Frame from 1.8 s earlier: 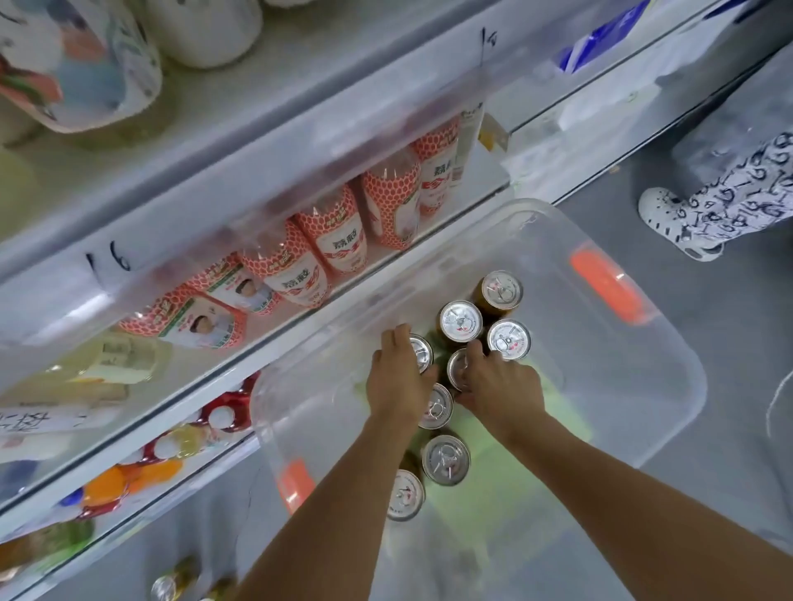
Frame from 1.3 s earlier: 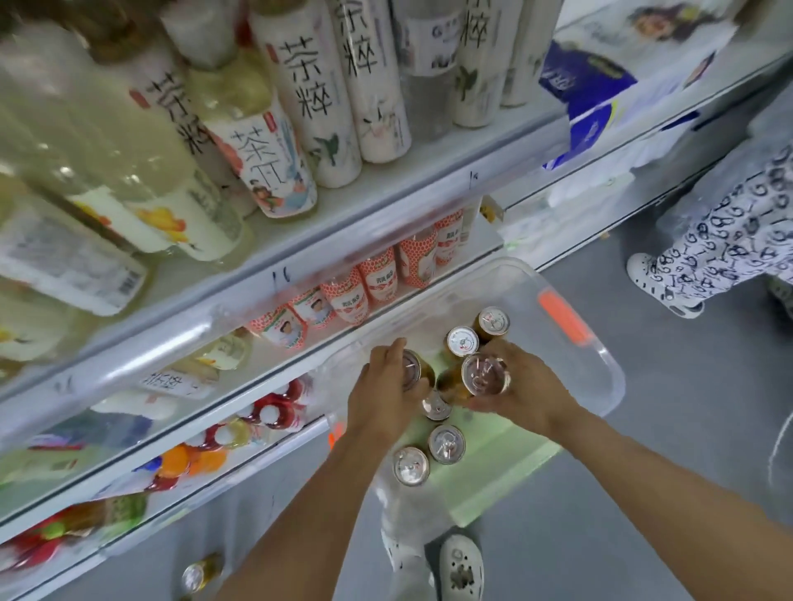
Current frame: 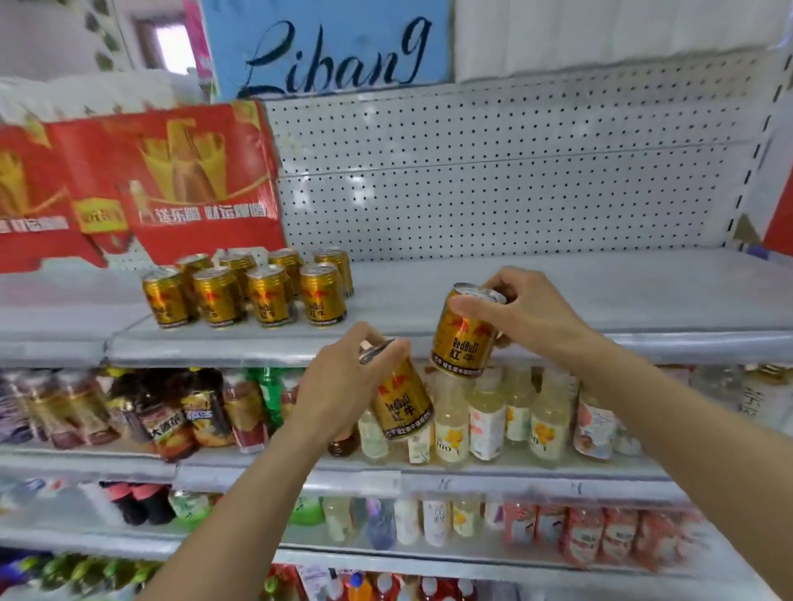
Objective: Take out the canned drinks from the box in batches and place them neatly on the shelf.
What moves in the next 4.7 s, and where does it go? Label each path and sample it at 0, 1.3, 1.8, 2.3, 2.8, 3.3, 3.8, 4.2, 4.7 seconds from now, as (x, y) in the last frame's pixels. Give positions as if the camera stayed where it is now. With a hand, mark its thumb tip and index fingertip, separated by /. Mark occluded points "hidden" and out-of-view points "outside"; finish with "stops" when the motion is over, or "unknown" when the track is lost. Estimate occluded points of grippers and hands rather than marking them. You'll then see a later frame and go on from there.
gold Red Bull can: (398, 393) (352, 327) (416, 273) (431, 272) stops
gold Red Bull can: (466, 331) (381, 266) stops
left hand: (406, 337)/(388, 351) (347, 273)/(342, 288) (384, 242)/(382, 240) (375, 274)/(385, 245) (408, 274)/(403, 238) (583, 442)/(559, 396) outside outside outside
right hand: (453, 298)/(477, 301) (357, 268)/(361, 255) (396, 274)/(411, 245) (416, 278)/(436, 251) (435, 282)/(453, 252) (634, 448)/(634, 404) outside outside outside

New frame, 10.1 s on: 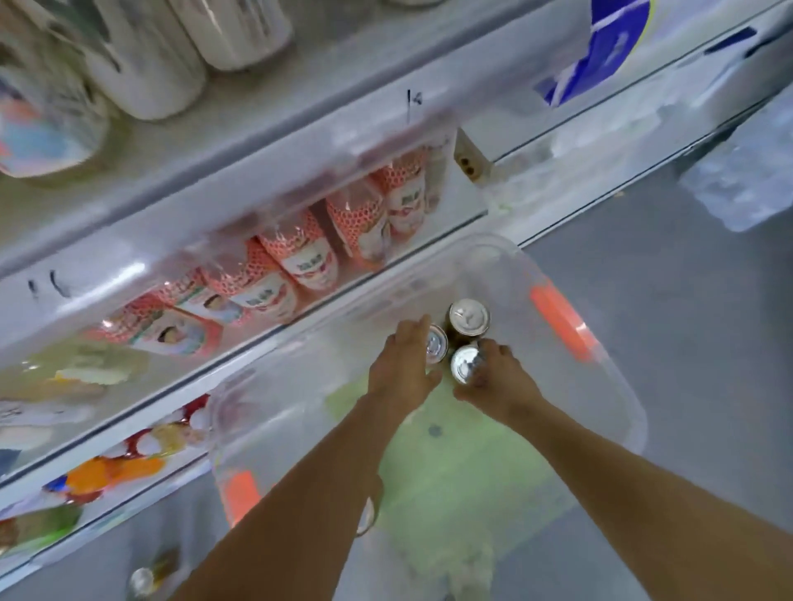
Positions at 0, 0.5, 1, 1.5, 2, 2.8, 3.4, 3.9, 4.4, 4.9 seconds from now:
gold Red Bull can: (432, 346) (402, 373) (134, 582) hidden hidden hidden hidden hidden hidden hidden
gold Red Bull can: (467, 366) (472, 376) (425, 522) hidden hidden hidden hidden hidden hidden hidden
left hand: (439, 371)/(426, 315) (429, 395)/(395, 340) outside/(39, 481) unknown
right hand: (458, 394)/(477, 353) (450, 395)/(482, 356) (335, 590)/(422, 411) unknown

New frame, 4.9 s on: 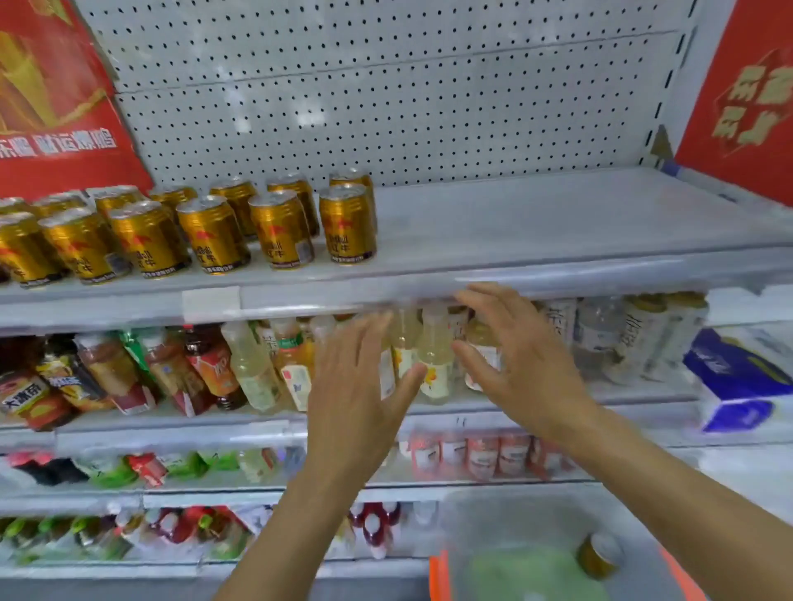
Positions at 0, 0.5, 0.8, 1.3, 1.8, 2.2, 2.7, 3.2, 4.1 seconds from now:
gold Red Bull can: outside outside outside outside (501, 582) (488, 534) (410, 403) (336, 277) (389, 229)
gold Red Bull can: (600, 554) (600, 554) (600, 554) (590, 549) (568, 558) (559, 510) (492, 335) (412, 188) (409, 173)
left hand: (420, 362)/(391, 317) (525, 590)/(512, 548) outside outside (511, 592)/(496, 553) (494, 510)/(468, 498) (412, 359)/(395, 361) (336, 219)/(333, 233) (365, 137)/(356, 152)
right hand: (456, 339)/(459, 296) (574, 579)/(573, 542) (583, 594)/(598, 552) (586, 555)/(600, 524) (565, 561)/(574, 532) (555, 497)/(551, 468) (479, 309)/(482, 285) (392, 168)/(417, 155) (360, 220)/(351, 181)

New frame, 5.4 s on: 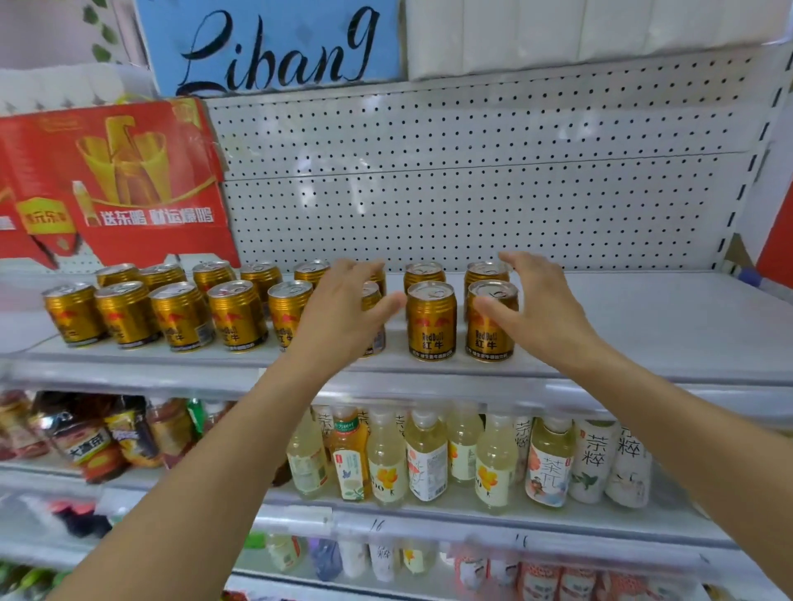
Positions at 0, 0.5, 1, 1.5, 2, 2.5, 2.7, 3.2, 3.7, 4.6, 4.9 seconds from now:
gold Red Bull can: (182, 316) (182, 316) (182, 316) (182, 316) (172, 316) (184, 320) (168, 317) (161, 326) (161, 326) (179, 323) (184, 321)
gold Red Bull can: (237, 315) (237, 315) (237, 315) (237, 315) (238, 317) (251, 321) (247, 320) hidden hidden (257, 334) (257, 334)
left hand: (403, 288)/(382, 252) (305, 294)/(301, 261) (325, 298)/(315, 279) (217, 273)/(219, 238) (182, 298)/(187, 274) (192, 301)/(199, 275) (172, 288)/(182, 256) (76, 287)/(89, 274) (82, 290)/(96, 276) (133, 308)/(147, 278) (134, 308)/(145, 289)
right hand: (477, 297)/(500, 252) (319, 299)/(329, 264) (331, 305)/(334, 274) (280, 280)/(289, 247) (200, 304)/(208, 275) (206, 307)/(216, 281) (192, 299)/(208, 272) (75, 303)/(94, 273) (90, 309)/(108, 286) (146, 316)/(162, 279) (149, 316)/(163, 280)

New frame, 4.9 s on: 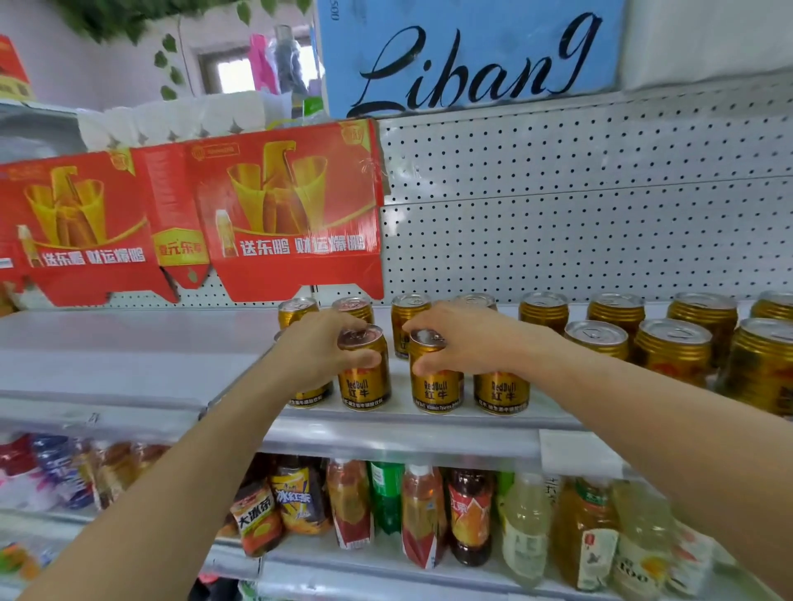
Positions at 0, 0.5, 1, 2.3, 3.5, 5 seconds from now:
gold Red Bull can: (544, 310) (544, 310) (544, 310) (544, 310) (557, 315) (556, 325)
gold Red Bull can: (436, 371) (443, 351) stops
gold Red Bull can: (410, 320) (410, 320) (410, 320) (410, 320) (410, 320) (442, 316)
gold Red Bull can: (477, 302) (477, 302) (477, 302) hidden hidden (496, 317)
left hand: (383, 355)/(376, 331) (435, 330)/(416, 290) (729, 267)/(698, 237) (725, 254)/(687, 234) (595, 309)/(573, 287) (460, 314)/(458, 291)
right hand: (409, 365)/(400, 319) (440, 335)/(427, 287) (763, 255)/(738, 241) (768, 288)/(741, 267) (623, 315)/(599, 287) (477, 313)/(471, 293)

